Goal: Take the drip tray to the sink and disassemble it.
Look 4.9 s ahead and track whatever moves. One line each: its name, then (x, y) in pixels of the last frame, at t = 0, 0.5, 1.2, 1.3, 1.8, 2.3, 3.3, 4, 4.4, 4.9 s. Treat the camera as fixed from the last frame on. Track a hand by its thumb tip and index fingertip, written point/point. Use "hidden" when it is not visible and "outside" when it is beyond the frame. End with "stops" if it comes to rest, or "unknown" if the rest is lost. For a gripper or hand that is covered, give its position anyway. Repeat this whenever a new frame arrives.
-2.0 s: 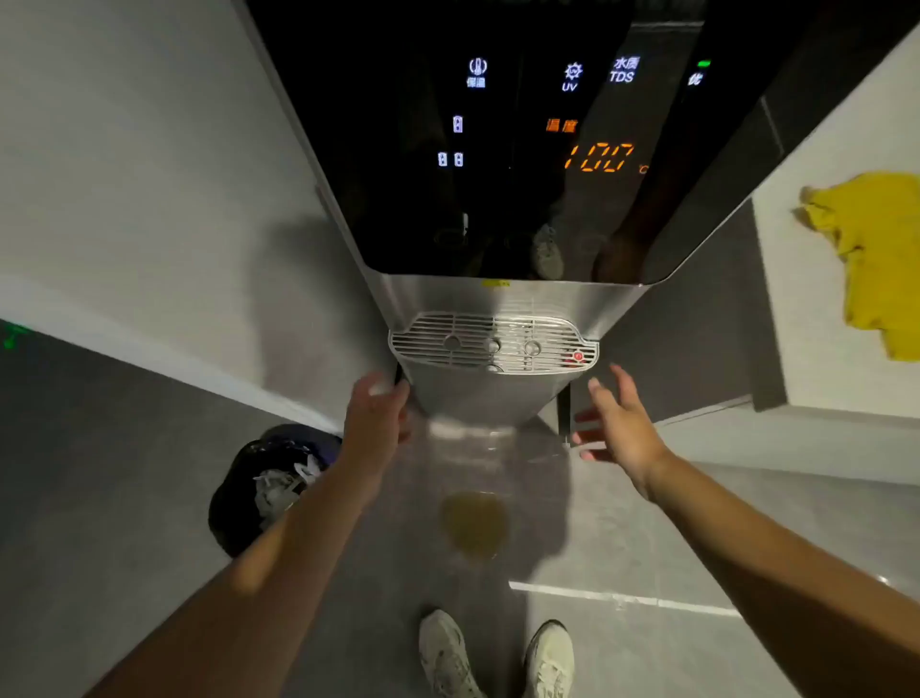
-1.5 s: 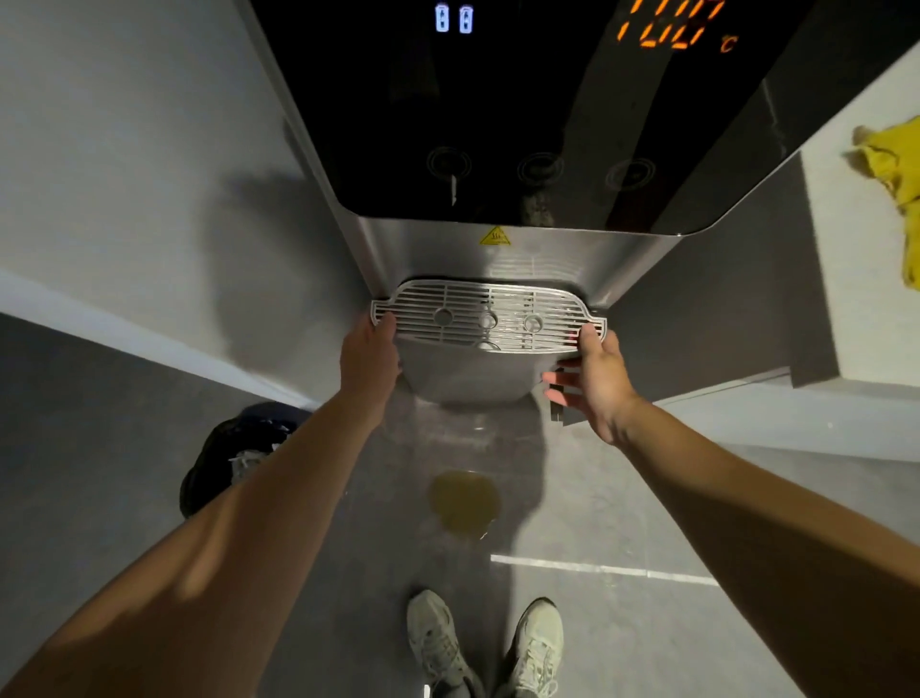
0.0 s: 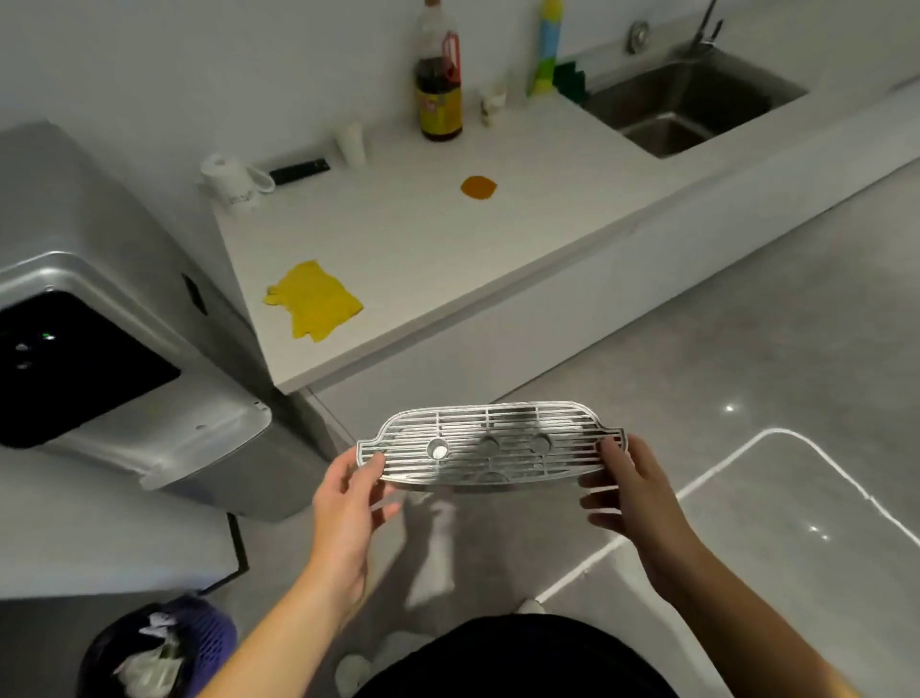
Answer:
gray drip tray base: (490, 450) (695, 341) (810, 211) (819, 192) (813, 114) (774, 62) (729, 52) (711, 52) (711, 62) (706, 68)
silver slotted drip tray grille: (490, 445) (707, 326) (827, 189) (838, 169) (833, 86) (787, 34) (761, 1) (731, 5) outside (775, 10)
left hand: (381, 460)/(385, 451) (593, 323)/(591, 318) (720, 195)/(721, 194) (731, 179)/(734, 178) (735, 118)/(731, 118) (725, 71)/(722, 82) (706, 54)/(701, 61) (680, 58)/(677, 66) (675, 71)/(673, 75) (685, 67)/(677, 79)
right hand: (606, 438)/(591, 442) (808, 358)/(784, 363) (910, 231)/(883, 239) (916, 206)/(892, 212) (889, 111)/(872, 116) (836, 49)/(821, 58) (751, 32)/(742, 42) (721, 41)/(716, 53) (732, 30)/(728, 38) (760, 46)/(776, 49)

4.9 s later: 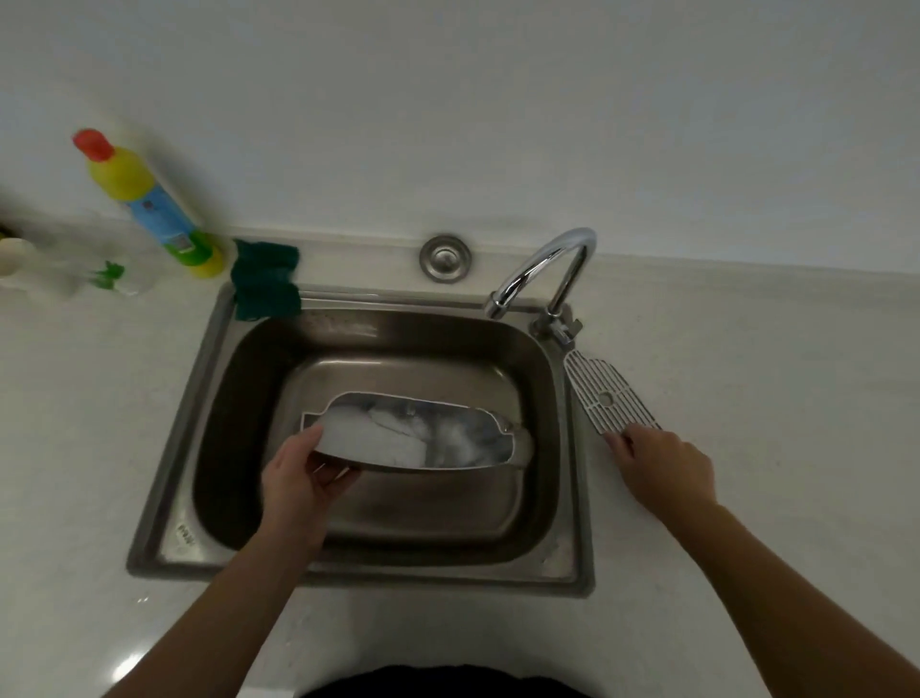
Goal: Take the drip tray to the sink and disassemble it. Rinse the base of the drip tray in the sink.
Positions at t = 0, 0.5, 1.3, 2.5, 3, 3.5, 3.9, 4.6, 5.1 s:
gray drip tray base: (413, 433) (389, 419) (408, 407) (466, 370) (469, 371) (448, 374) (469, 374) (457, 375) (446, 368)
silver slotted drip tray grille: (621, 413) (632, 435) (627, 423) stops
left hand: (318, 430)/(328, 427) (354, 411)/(344, 392) (324, 396)/(331, 390) (365, 375)/(391, 374) (379, 350)/(384, 343) (353, 377)/(344, 351) (378, 398)/(391, 378) (347, 378)/(366, 384) (338, 381)/(334, 346)
right hand: (606, 432)/(629, 461) (626, 448)/(637, 452) (558, 355)/(568, 337) (565, 344)/(560, 348) (574, 376)/(575, 361) (541, 356)/(539, 357) (568, 365)/(581, 338) (545, 342)/(540, 331) (540, 350)/(526, 365)

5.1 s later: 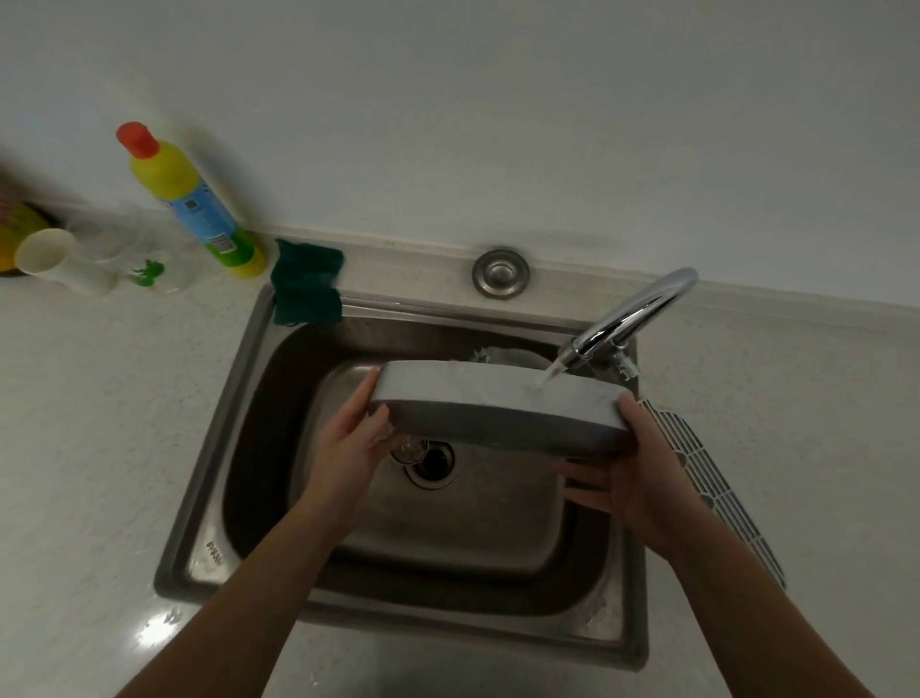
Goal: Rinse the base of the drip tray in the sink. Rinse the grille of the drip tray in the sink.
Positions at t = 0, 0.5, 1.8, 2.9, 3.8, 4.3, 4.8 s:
gray drip tray base: (502, 406) (493, 419) (430, 376) (386, 403) (286, 434) (125, 391) (137, 393)
silver slotted drip tray grille: (709, 495) (709, 495) (709, 495) (709, 495) (521, 461) (403, 450) (403, 447)
left hand: (381, 411)/(379, 370) (398, 407)/(381, 383) (419, 376)/(403, 350) (370, 401)/(354, 382) (219, 459)/(225, 449) (79, 410)/(101, 424) (155, 436)/(167, 443)
right hand: (614, 399)/(590, 406) (575, 447)/(578, 395) (592, 414)/(594, 389) (627, 415)/(641, 400) (609, 424)/(602, 421) (492, 478)/(483, 473) (496, 473)/(485, 471)

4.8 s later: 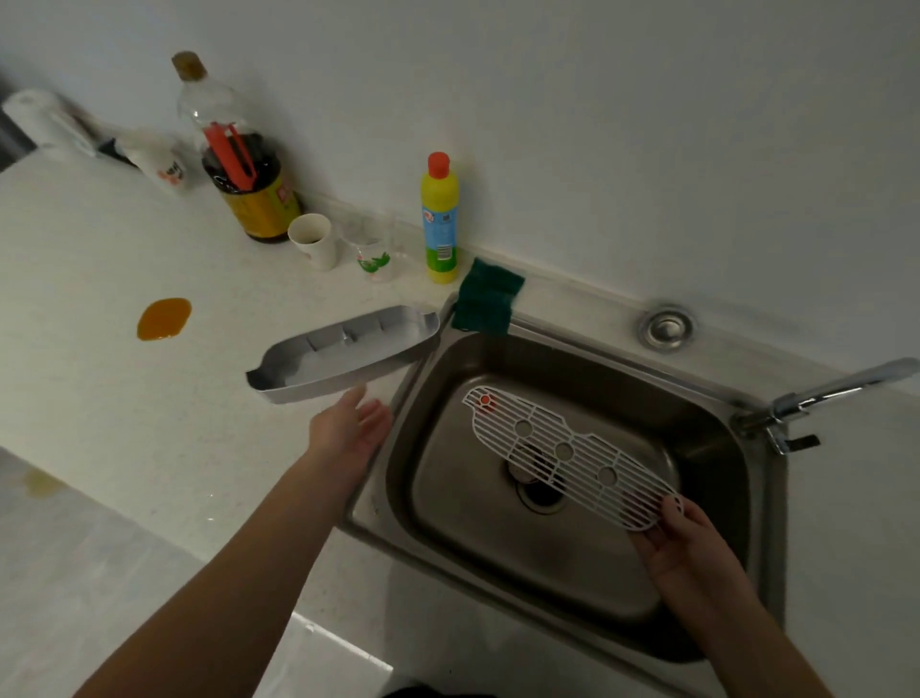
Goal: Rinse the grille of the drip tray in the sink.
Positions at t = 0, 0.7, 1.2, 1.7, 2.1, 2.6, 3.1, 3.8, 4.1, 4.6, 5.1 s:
silver slotted drip tray grille: (568, 455) (618, 446) (642, 452) (643, 465) (643, 480) (676, 449) (691, 486) (759, 507) (753, 463) (632, 453) (610, 436)
left hand: (370, 389)/(372, 399) (587, 441)/(590, 432) (611, 432)/(627, 439) (623, 445)/(630, 455) (637, 452)/(645, 463) (564, 444)/(569, 442) (568, 457)/(582, 460) (623, 463)/(644, 467) (619, 416)/(634, 428) (509, 427)/(525, 434) (484, 421)/(500, 423)
right hand: (659, 500)/(654, 494) (708, 560)/(713, 546) (790, 446)/(798, 441) (761, 455)/(783, 434) (726, 447)/(704, 458) (788, 467)/(767, 462) (806, 517)/(777, 520) (911, 561)/(887, 546) (885, 517)/(859, 510) (736, 480)/(720, 476) (720, 460)/(698, 454)

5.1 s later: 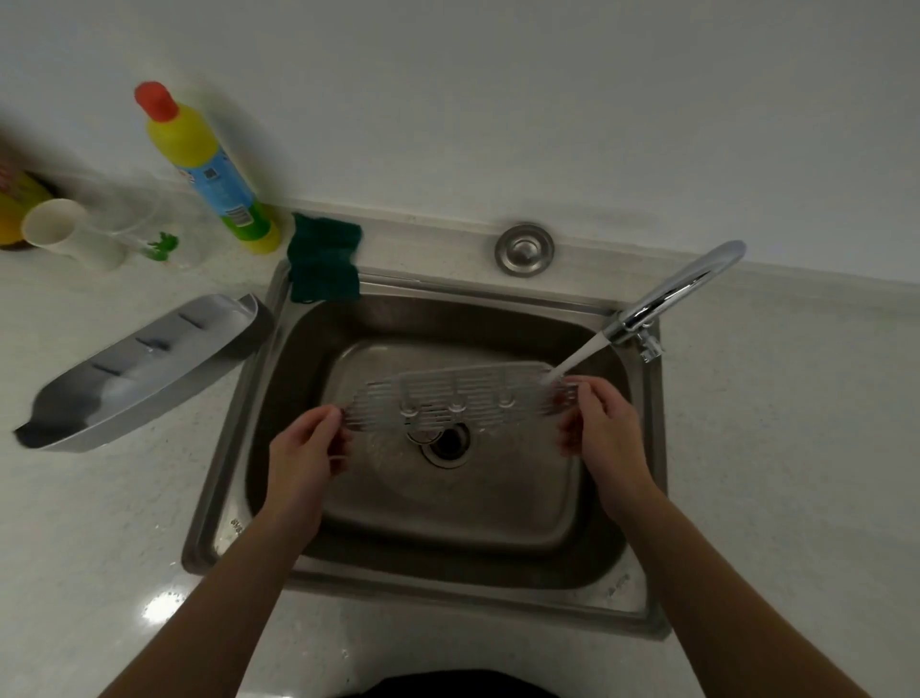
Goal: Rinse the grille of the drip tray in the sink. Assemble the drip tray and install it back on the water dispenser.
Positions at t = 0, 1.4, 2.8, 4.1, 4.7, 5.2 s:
silver slotted drip tray grille: (457, 399) (614, 403) (413, 371) (251, 417) (130, 367) (107, 373)
left hand: (329, 412)/(348, 409) (489, 373)/(498, 376) (343, 368)/(348, 341) (121, 449)/(123, 429) (52, 431)/(43, 386) (31, 427)/(38, 380)
right hand: (583, 389)/(561, 388) (741, 418)/(734, 413) (616, 375)/(601, 360) (302, 462)/(312, 344) (164, 386)/(151, 308) (155, 398)/(138, 315)

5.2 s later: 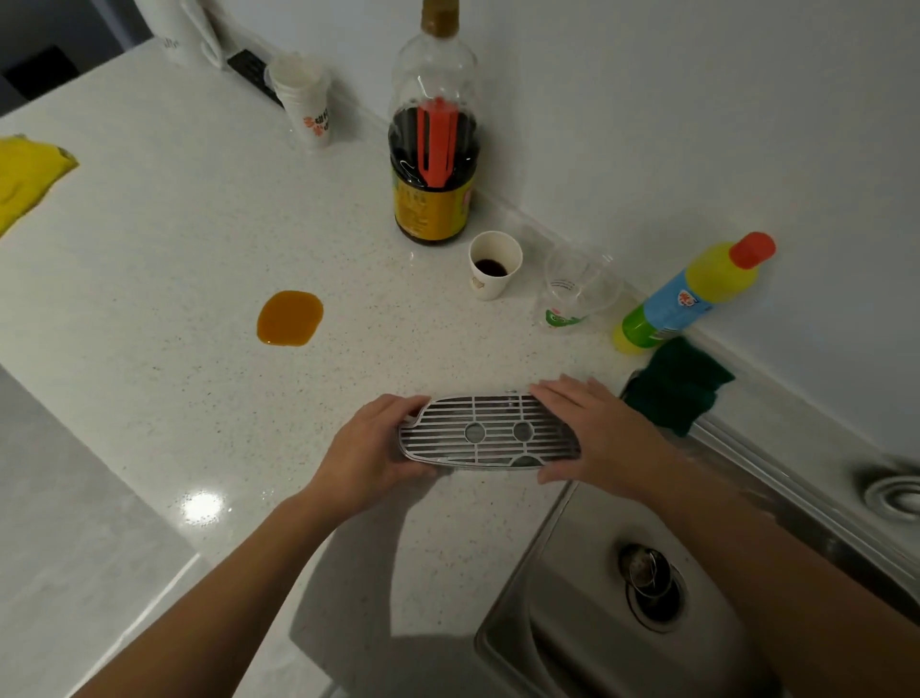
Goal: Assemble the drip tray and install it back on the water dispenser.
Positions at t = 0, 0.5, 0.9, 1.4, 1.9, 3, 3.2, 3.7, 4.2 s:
gray drip tray base: (496, 435) (517, 433) (528, 453) (526, 575) outside outside outside outside outside
silver slotted drip tray grille: (503, 430) (519, 430) (532, 452) (535, 595) outside outside outside outside outside
left hand: (450, 465)/(434, 399) (412, 428)/(393, 413) (421, 433)/(404, 400) (377, 555)/(397, 535) outside outside outside outside outside
right hand: (531, 477)/(532, 378) (607, 421)/(622, 402) (630, 479)/(636, 467) (673, 644)/(668, 621) outside/(341, 681) outside outside outside outside

